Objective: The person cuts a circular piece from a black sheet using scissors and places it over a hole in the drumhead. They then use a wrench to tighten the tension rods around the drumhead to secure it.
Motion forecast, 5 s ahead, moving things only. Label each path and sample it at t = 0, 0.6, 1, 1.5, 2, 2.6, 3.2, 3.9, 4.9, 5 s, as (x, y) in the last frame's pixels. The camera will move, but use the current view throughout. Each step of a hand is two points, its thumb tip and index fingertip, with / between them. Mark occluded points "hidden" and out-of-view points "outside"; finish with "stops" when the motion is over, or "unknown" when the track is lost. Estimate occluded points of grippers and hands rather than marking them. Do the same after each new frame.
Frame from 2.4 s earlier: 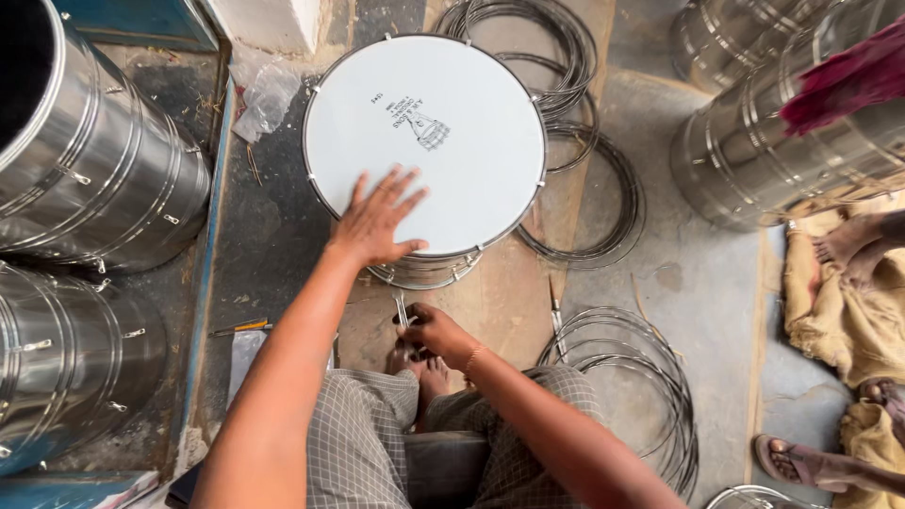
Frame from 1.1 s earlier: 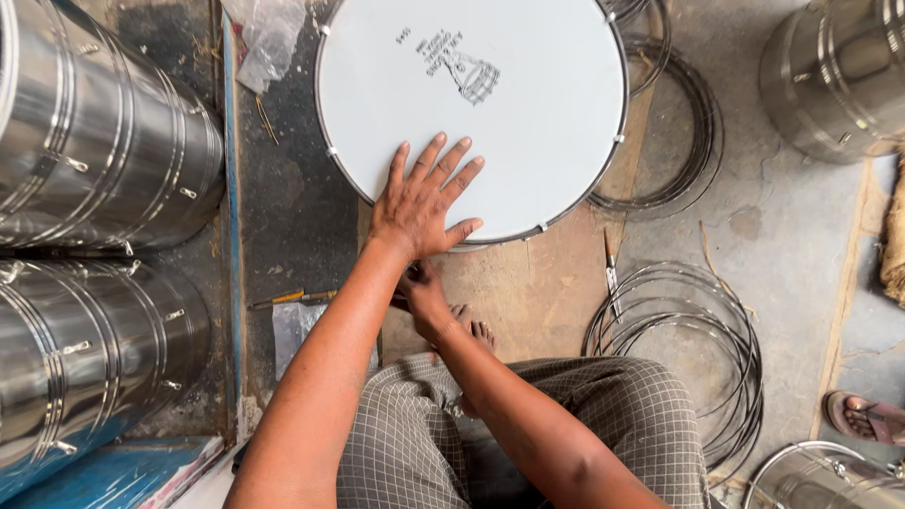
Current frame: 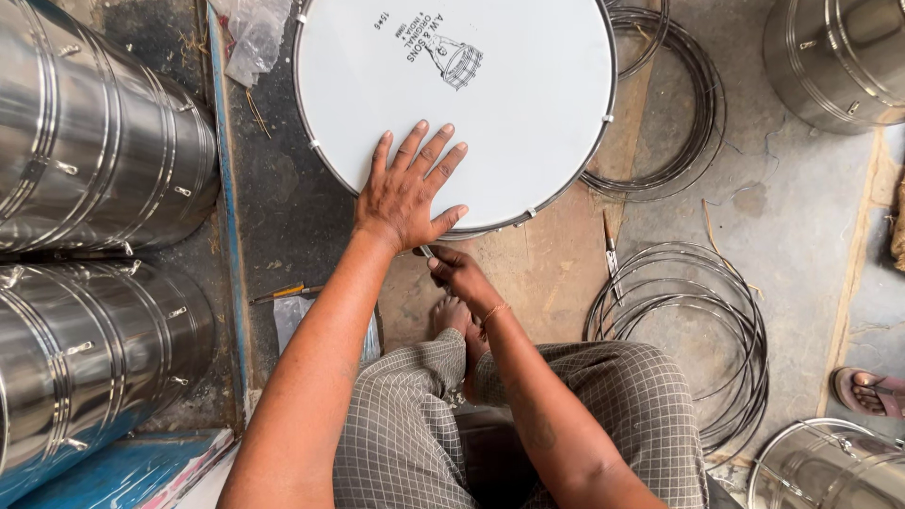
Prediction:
small steel wrench: (428, 254) (420, 288) (414, 313) (516, 261) (507, 251) (516, 255) (624, 250) hidden hidden hidden
glossy black sheet: hidden hidden hidden hidden hidden hidden hidden outside (419, 320) (439, 347)
left hand: (463, 209)/(462, 143) (462, 210)/(460, 149) (469, 212)/(428, 138) (493, 235)/(457, 157) (517, 67)/outside (450, 266)/(433, 181) (463, 234)/(433, 159) (80, 120)/(78, 101) (424, 307)/(402, 282) (441, 338)/(420, 323)
right hand: (429, 262)/(421, 253) (384, 263)/(382, 260) (422, 337)/(428, 338) (507, 263)/(507, 265) (499, 259)/(504, 264) (507, 255)/(509, 251) (627, 260)/(615, 246) (512, 430)/(496, 422) outside outside

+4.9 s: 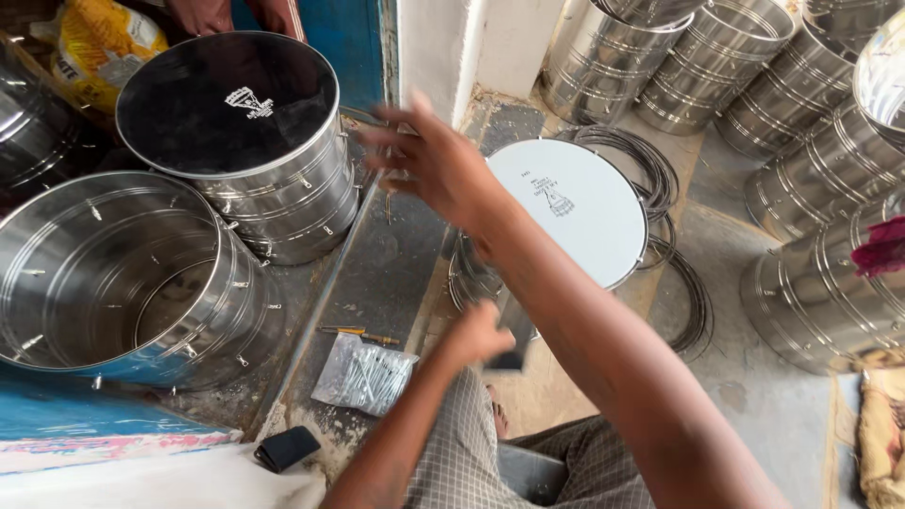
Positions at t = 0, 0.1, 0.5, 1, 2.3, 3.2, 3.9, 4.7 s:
glossy black sheet: (511, 339) (520, 362) (512, 327) (517, 315) outside (578, 487) (570, 488) (570, 490)
orange-handled scissors: hidden hidden hidden (515, 165) outside outside outside outside
left hand: (508, 338)/(491, 321) (514, 366)/(494, 356) (507, 342)/(504, 329) (506, 314)/(512, 286) outside (549, 486)/(528, 454) (543, 487)/(532, 459) (547, 495)/(535, 469)
right hand: (420, 99)/(376, 110) (341, 49)/(317, 73) (287, 15)/(288, 34) (533, 230)/(530, 232) outside/(666, 500) outside outside outside

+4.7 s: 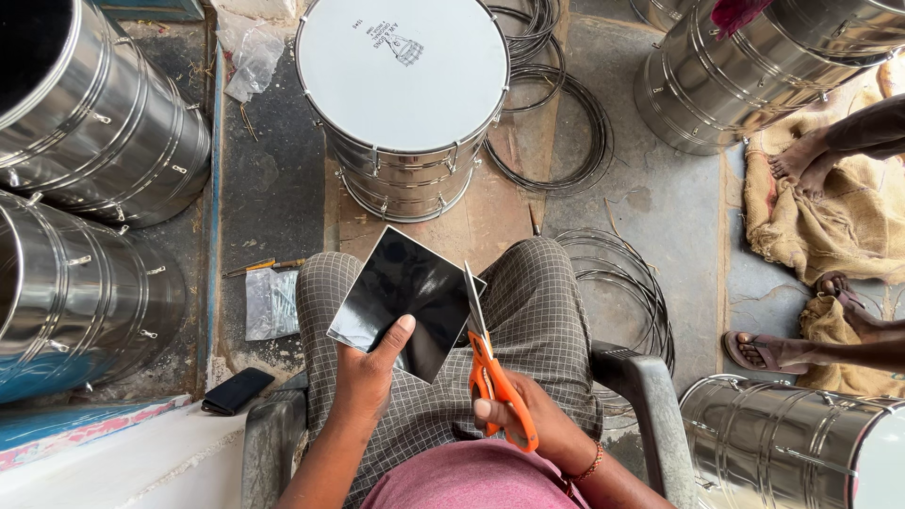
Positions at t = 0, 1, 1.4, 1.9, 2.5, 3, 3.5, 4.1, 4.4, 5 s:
glossy black sheet: (407, 303) (406, 313) (406, 320) (409, 328) (413, 336) (427, 290) (416, 298) (412, 310) (412, 315) (418, 329)
orange-handled scissors: (485, 353) (491, 356) (493, 358) (491, 360) (491, 357) (501, 352) (501, 357) (503, 366) stops
left hand: (411, 322)/(405, 308) (406, 331)/(398, 296) (404, 335)/(396, 289) (406, 343)/(404, 297) (404, 352)/(398, 311) (437, 331)/(432, 349) (429, 340)/(423, 316) (414, 353)/(409, 296) (409, 358)/(410, 297) (406, 370)/(405, 308)
right hand: (474, 406)/(472, 396) (484, 416)/(485, 402) (490, 420)/(494, 405) (491, 423)/(491, 409) (491, 421)/(494, 413) (485, 414)/(487, 401) (497, 420)/(495, 409) (502, 431)/(501, 420) (503, 434)/(506, 425) (504, 436)/(507, 428)

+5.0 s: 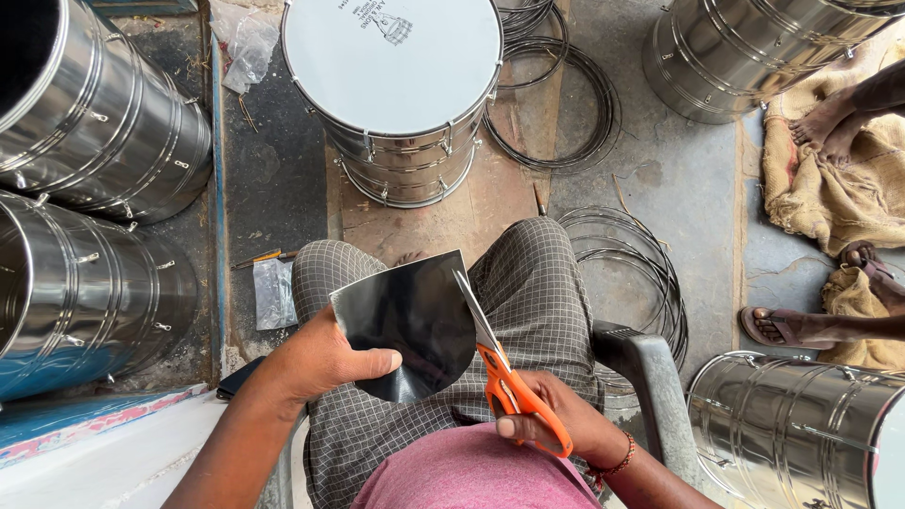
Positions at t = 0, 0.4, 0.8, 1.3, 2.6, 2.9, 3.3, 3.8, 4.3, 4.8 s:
glossy black sheet: (409, 324) (428, 291) (427, 298) (416, 305) (422, 303) (411, 295) (407, 282) (411, 282) (416, 286) (423, 287)
left hand: (396, 365)/(397, 303) (444, 334)/(443, 332) (437, 338)/(435, 328) (417, 348)/(412, 325) (436, 341)/(435, 333) (430, 334)/(427, 328) (427, 320)/(431, 319) (436, 316)/(447, 312) (445, 323)/(449, 314) (451, 327)/(455, 317)
right hand: (498, 428)/(504, 419) (487, 410)/(491, 398) (497, 413)/(490, 400) (499, 426)/(502, 417) (503, 425)/(487, 405) (502, 424)/(484, 407) (496, 430)/(485, 414) (481, 418)/(474, 408) (485, 411)/(473, 401) (485, 411)/(478, 407)

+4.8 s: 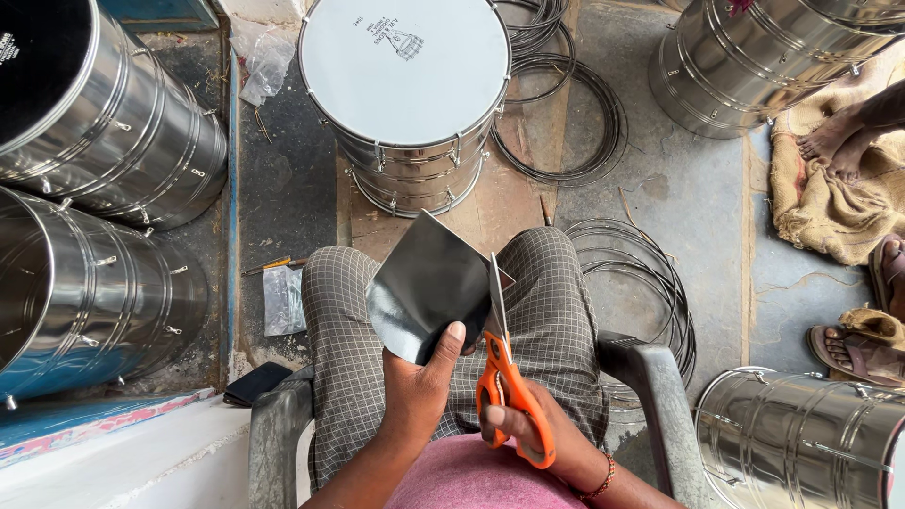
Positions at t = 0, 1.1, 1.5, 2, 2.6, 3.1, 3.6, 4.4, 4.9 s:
glossy black sheet: (430, 288) (430, 301) (427, 309) (426, 326) (434, 301) (418, 310) (416, 328) (416, 339) (415, 342)
left hand: (457, 328)/(460, 319) (441, 345)/(440, 320) (427, 352)/(433, 320) (417, 367)/(417, 322) (450, 332)/(447, 314) (426, 341)/(423, 313) (418, 360)/(415, 322) (412, 371)/(409, 334) (408, 374)/(399, 345)
right hand: (488, 412)/(483, 408) (503, 418)/(497, 408) (503, 424)/(500, 411) (506, 427)/(500, 417) (502, 413)/(495, 403) (501, 419)/(498, 408) (499, 428)/(497, 418) stops

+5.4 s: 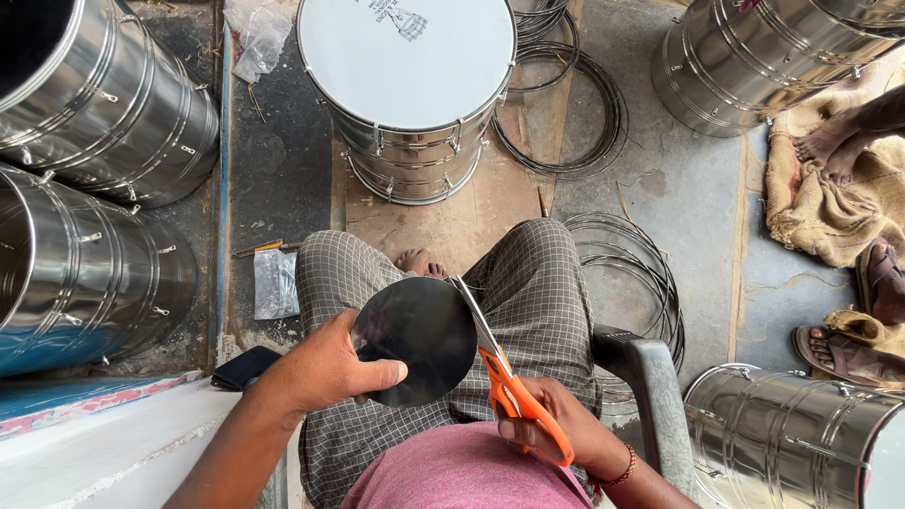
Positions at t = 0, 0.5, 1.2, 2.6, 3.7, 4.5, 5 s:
glossy black sheet: (414, 341) (411, 352) (447, 385) (397, 262) (394, 281) (393, 288) (390, 292)
orange-handled scissors: (496, 368) (498, 375) (526, 279) (481, 314) (477, 316) stops
left hand: (405, 371)/(398, 343) (389, 382)/(383, 338) (418, 409)/(418, 396) (399, 284)/(403, 268) (391, 302)/(387, 290) (387, 309)/(389, 290) (381, 313)/(380, 298)
right hand: (499, 430)/(501, 419) (502, 442)/(506, 426) (485, 356)/(486, 327) (510, 375)/(467, 366) (483, 379)/(472, 351) (476, 383)/(477, 363) (488, 385)/(477, 366)

